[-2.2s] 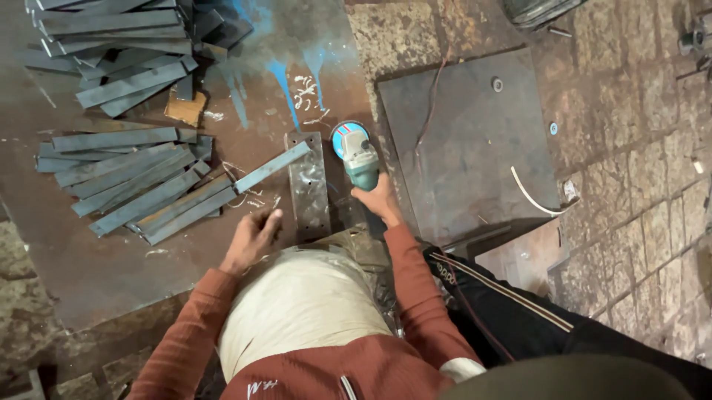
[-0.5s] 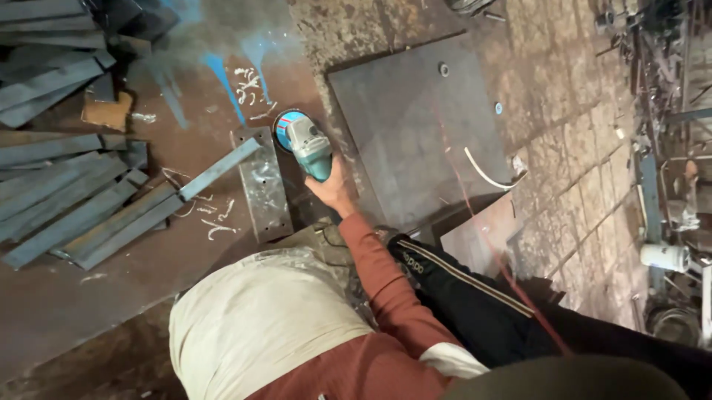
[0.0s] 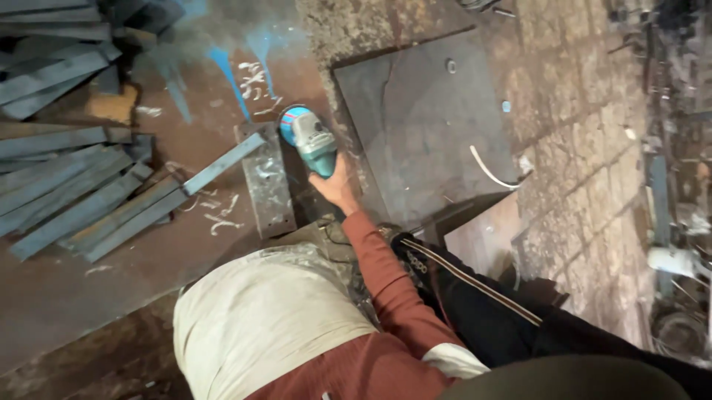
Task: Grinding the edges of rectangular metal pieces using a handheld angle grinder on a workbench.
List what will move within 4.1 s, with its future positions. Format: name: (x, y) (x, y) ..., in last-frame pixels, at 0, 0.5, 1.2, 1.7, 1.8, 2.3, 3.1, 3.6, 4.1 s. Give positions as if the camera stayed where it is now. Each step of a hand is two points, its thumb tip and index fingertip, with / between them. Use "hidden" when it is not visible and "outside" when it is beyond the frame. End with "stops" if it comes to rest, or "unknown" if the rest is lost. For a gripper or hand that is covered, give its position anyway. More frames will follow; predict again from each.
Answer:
angle grinder with blue disc: (314, 144) (328, 130) (349, 137) (339, 131) (339, 132) (325, 133) (342, 143) stops
flat grey steel strip: (224, 163) (224, 163) (224, 163) (224, 163) (224, 163) (224, 163) (224, 163) (238, 176) (110, 221)
right hand: (317, 173)/(344, 149) (325, 162)/(350, 136) (345, 166)/(369, 148) (332, 160)/(356, 142) (332, 159)/(356, 141) (320, 164)/(347, 145) (335, 171)/(362, 160) stops

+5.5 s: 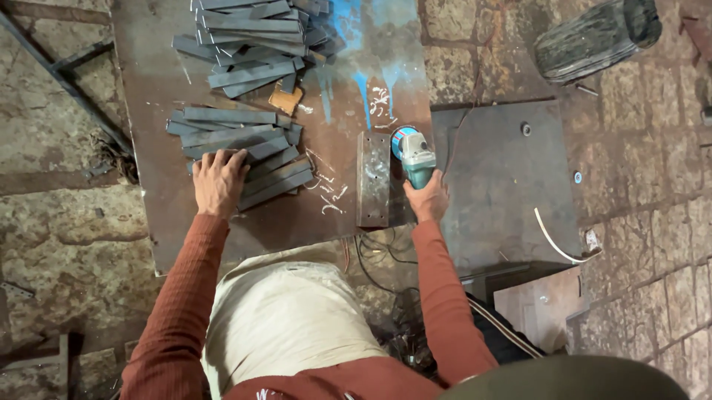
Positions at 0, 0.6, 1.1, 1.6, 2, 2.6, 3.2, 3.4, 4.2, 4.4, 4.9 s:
bunch of grey steel strips: (231, 136) (231, 136) (235, 136) (236, 143) (239, 147) (240, 151) (245, 154) stops
left hand: (249, 167)/(244, 152) (256, 157)/(233, 114) (259, 167)/(243, 110) (262, 169)/(249, 125) (259, 180)/(251, 148) (225, 146)/(187, 120) (257, 98)/(244, 57) (274, 83)/(259, 31) (289, 91)/(278, 29) (273, 75)/(277, 29) (217, 100)/(208, 81)

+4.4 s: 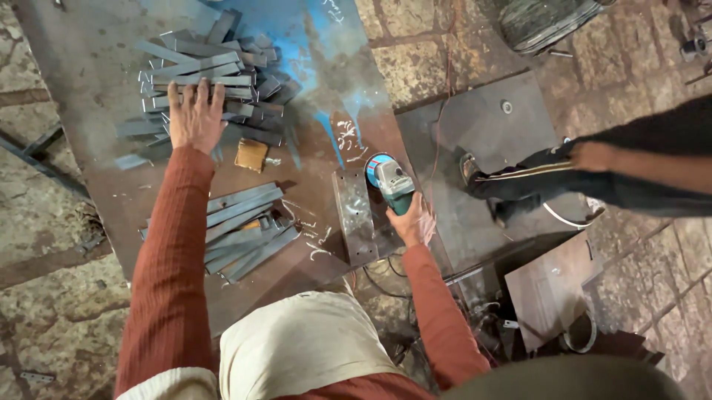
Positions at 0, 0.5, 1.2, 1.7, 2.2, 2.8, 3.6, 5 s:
angle grinder with blue disc: (394, 186) (394, 184) (390, 184) (392, 183) (390, 185) (389, 188) (406, 207) (408, 215)
dark grey steel strip: hidden (181, 143) (170, 154) (183, 145) (208, 130) (201, 139) stops
flat grey steel strip: (264, 254) (264, 254) (264, 254) (264, 254) (264, 254) (264, 254) (264, 254) (235, 268)
left hand: (226, 126)/(218, 83) (174, 165)/(161, 149) (208, 146)/(208, 145) (188, 149)/(184, 143) (218, 123)/(218, 125) (344, 229)/(340, 217) (427, 263)/(415, 247) (243, 255)/(238, 250)
right hand: (390, 207)/(412, 196) (389, 208)/(412, 195) (387, 207)/(410, 195) (386, 205)/(410, 192) (385, 207)/(408, 194) (381, 206)/(413, 174) (403, 209)/(424, 183) (394, 239)/(399, 220)

